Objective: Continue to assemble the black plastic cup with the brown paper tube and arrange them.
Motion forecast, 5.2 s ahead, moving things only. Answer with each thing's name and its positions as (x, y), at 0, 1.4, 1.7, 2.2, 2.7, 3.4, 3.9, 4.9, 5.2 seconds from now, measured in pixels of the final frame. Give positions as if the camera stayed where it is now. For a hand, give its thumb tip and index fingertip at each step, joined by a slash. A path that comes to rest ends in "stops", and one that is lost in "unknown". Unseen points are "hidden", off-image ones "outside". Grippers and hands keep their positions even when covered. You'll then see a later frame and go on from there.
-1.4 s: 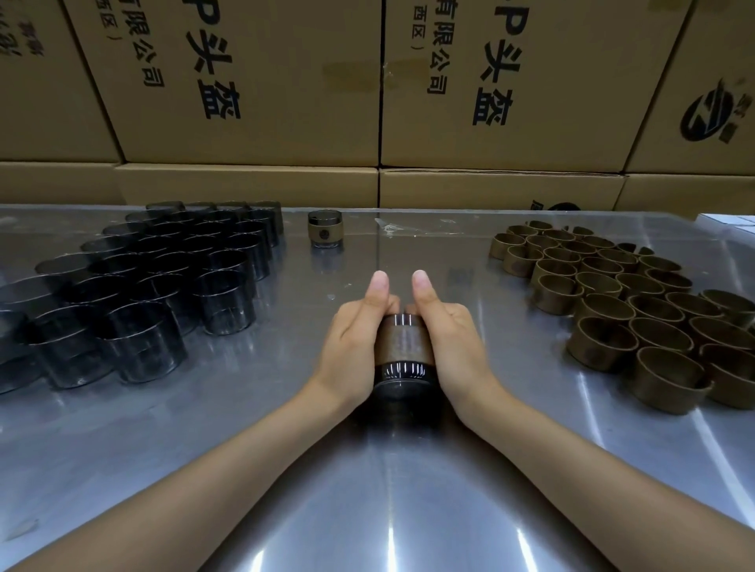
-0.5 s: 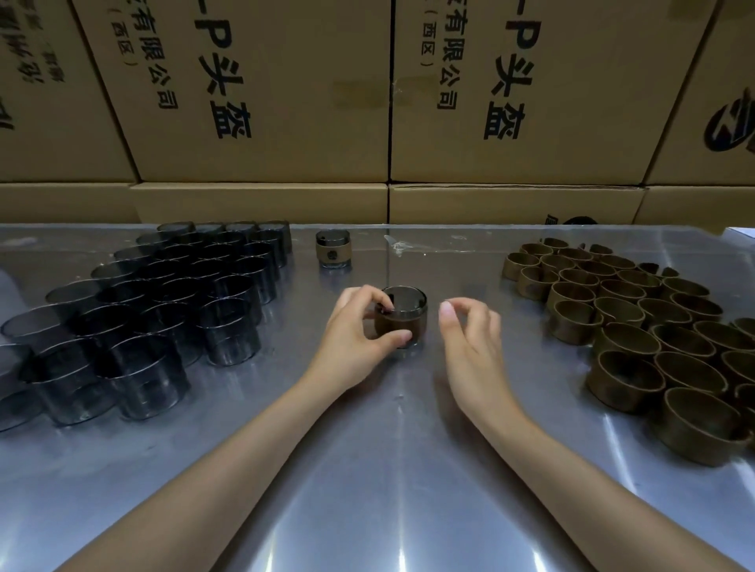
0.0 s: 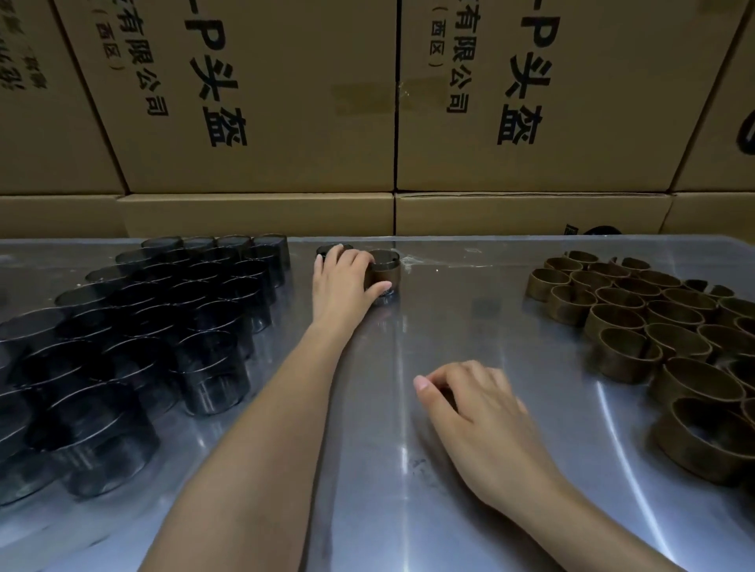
black plastic cup with brown sleeve: (382, 272) (371, 265) (365, 277) stops
black translucent plastic cup: (211, 372) (211, 372) (211, 372) (211, 372) (244, 352) (446, 389) (431, 411) (430, 413) (462, 395)
left hand: (386, 276)/(369, 256) (373, 270)/(361, 243) (374, 288)/(369, 258) (336, 370)/(314, 312) (289, 371)/(295, 331) (471, 391)/(432, 308) (469, 359)/(426, 363) (452, 350)/(412, 367) (441, 349)/(452, 325)
right hand: (422, 377)/(417, 392) (419, 382)/(417, 399) (418, 374)/(420, 398) (444, 378)/(438, 399) (442, 380)/(435, 400) (422, 432)/(435, 349) (395, 453)/(429, 361) (390, 463)/(431, 376) (404, 406)/(442, 362)

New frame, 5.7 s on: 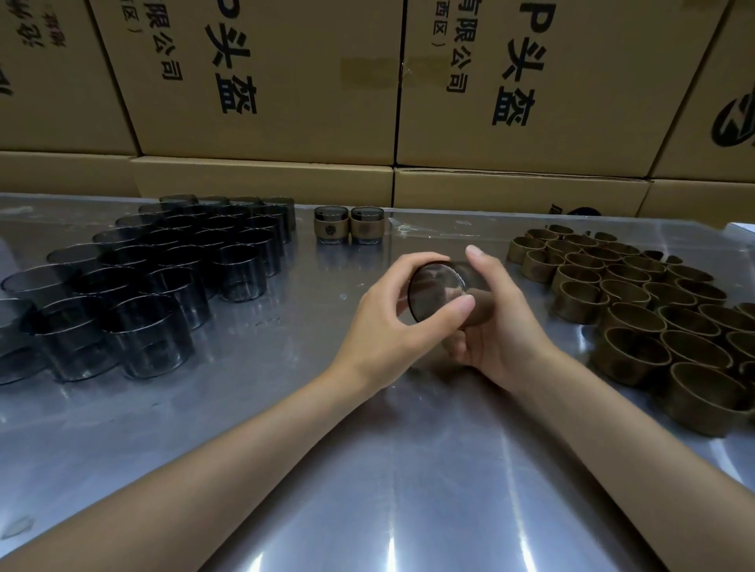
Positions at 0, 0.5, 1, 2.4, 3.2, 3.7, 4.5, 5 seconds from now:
black translucent plastic cup: (448, 295) (450, 303) (473, 289) (422, 285) (423, 297) (424, 297) (414, 313) (412, 318)
left hand: (467, 301)/(453, 263) (442, 248)/(460, 268) (477, 313)/(466, 262) (411, 309)/(405, 256) (422, 298)/(411, 257) (419, 282)/(412, 262) (401, 270)/(390, 240) (347, 256)/(370, 258)
right hand: (461, 247)/(432, 309) (468, 255)/(444, 317) (483, 258)/(453, 309) (448, 262)/(422, 263) (429, 280)/(424, 272) (423, 314)/(432, 266) (410, 324)/(428, 276) (530, 314)/(548, 290)

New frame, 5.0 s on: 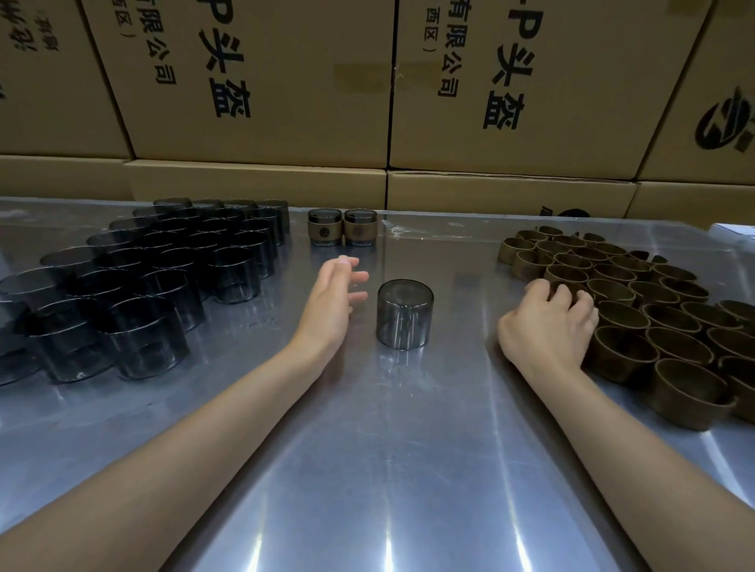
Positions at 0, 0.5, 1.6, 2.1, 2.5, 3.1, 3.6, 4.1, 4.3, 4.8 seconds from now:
black translucent plastic cup: (405, 314) (405, 314) (405, 314) (405, 314) (407, 321) (413, 317) (412, 313) (409, 305) (408, 300) (411, 290)
brown paper tube: (569, 298) (481, 300) (406, 288) (404, 289) (410, 289) (419, 284) (416, 281) (410, 272) stops
left hand: (340, 257)/(362, 259) (338, 250)/(366, 260) (398, 270)/(398, 282) (399, 275)/(424, 267) (386, 254)/(417, 282) (408, 273)/(427, 283) (407, 278)/(421, 283) (389, 260)/(421, 273) (383, 258)/(414, 271) (390, 267)/(386, 265)
right hand: (519, 312)/(537, 289) (469, 299)/(470, 289) (404, 304)/(421, 294) (403, 313)/(408, 285) (399, 319)/(412, 250) (417, 289)/(426, 260) (427, 274)/(411, 272) (410, 277)/(424, 255) (421, 280)/(436, 254) (432, 275)/(404, 274)

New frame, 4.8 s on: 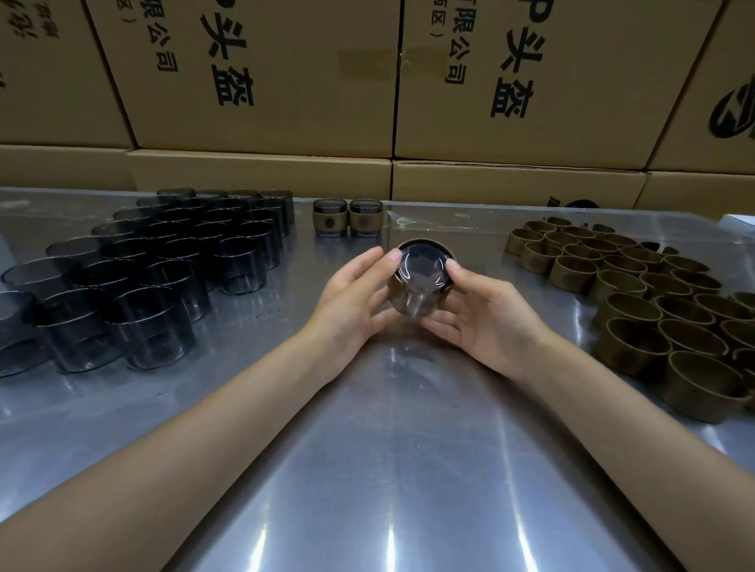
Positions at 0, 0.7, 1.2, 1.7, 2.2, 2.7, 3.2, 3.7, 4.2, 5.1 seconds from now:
black translucent plastic cup: (420, 281) (442, 289) (427, 298) (420, 294) (409, 261) (404, 224) (399, 217) stops
brown paper tube: (422, 265) (443, 289) (428, 299) (421, 289) (409, 263) (404, 224) (399, 218) stops
left hand: (399, 257)/(393, 255) (411, 281)/(446, 297) (394, 235)/(435, 285) (407, 273)/(407, 286) (359, 253)/(360, 232) (330, 216)/(304, 194) (332, 216)/(318, 193) (334, 220)/(306, 194) (335, 278)/(336, 255) (354, 277)/(366, 249)
right hand: (441, 265)/(412, 265) (488, 284)/(431, 287) (472, 238)/(409, 278) (437, 242)/(407, 278) (388, 266)/(411, 248) (388, 220)/(426, 216) (386, 216)/(421, 219) (395, 216)/(431, 215) (416, 270)/(420, 260) (390, 304)/(404, 289)

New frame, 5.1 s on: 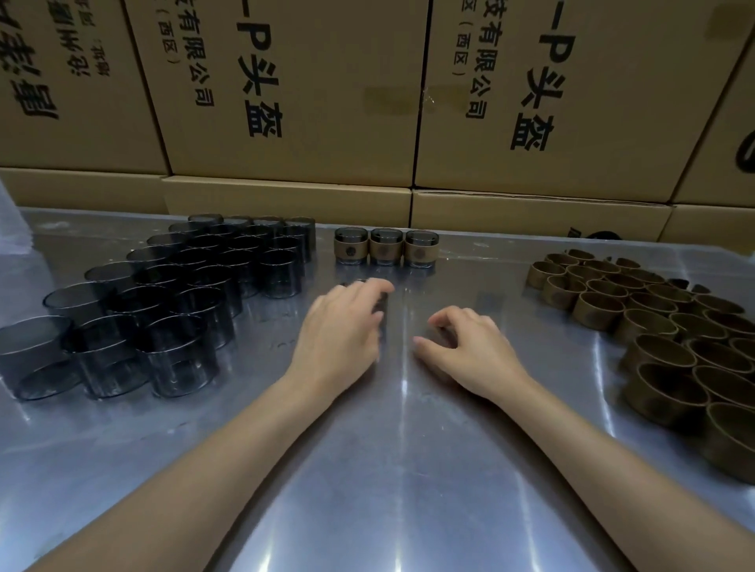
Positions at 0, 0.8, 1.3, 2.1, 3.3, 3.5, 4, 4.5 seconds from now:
black translucent plastic cup: hidden (416, 321) (423, 314) (418, 327) (451, 319) (474, 310) (443, 309) (435, 308)
left hand: (376, 310)/(389, 282) (453, 307)/(413, 298) (406, 280)/(424, 285) (423, 278)/(410, 300) (440, 279)/(459, 274) (457, 297)/(477, 272) (490, 325)/(451, 286) (414, 271)/(429, 276)
right hand: (411, 338)/(424, 322) (397, 357)/(412, 299) (394, 353)/(419, 298) (386, 357)/(430, 314) (459, 276)/(436, 307) (464, 280)/(441, 313) (444, 284)/(426, 310) (455, 275)/(428, 295)

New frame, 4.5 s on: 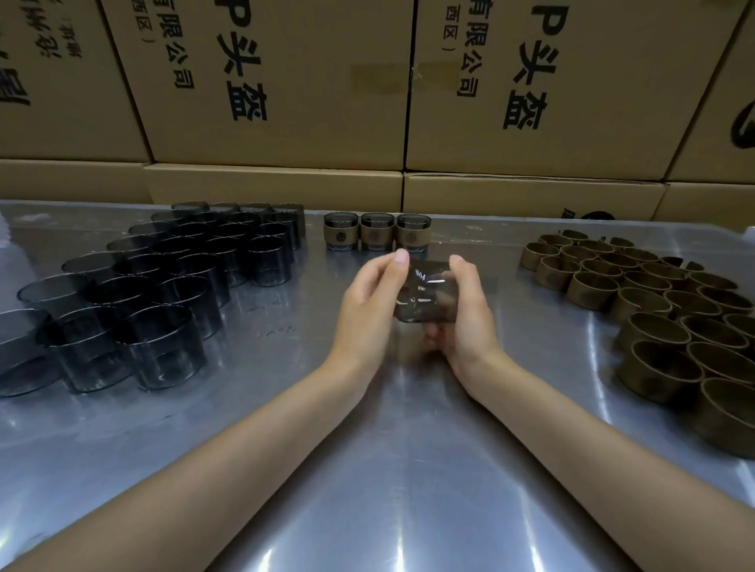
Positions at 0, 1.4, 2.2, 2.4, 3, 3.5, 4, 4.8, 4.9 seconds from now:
black translucent plastic cup: (426, 291) (416, 294) (396, 295) (396, 297) (414, 303) (414, 310) stops
brown paper tube: (591, 290) (591, 290) (591, 290) (591, 290) (591, 290) (591, 290) (556, 278) (409, 272) (412, 277)
left hand: (404, 254)/(420, 258) (406, 288)/(400, 272) (387, 308)/(389, 268) (392, 325)/(387, 263) (422, 321)/(406, 277) (402, 275)/(397, 261) (401, 276)/(394, 260) (370, 252)/(386, 240) (398, 267)/(399, 248)
right hand: (447, 257)/(420, 278) (415, 268)/(419, 258) (388, 319)/(411, 261) (389, 326)/(399, 268) (393, 321)/(430, 264) (511, 285)/(518, 263) (534, 292)/(560, 256) (432, 287)/(427, 283) (430, 290)/(427, 285)

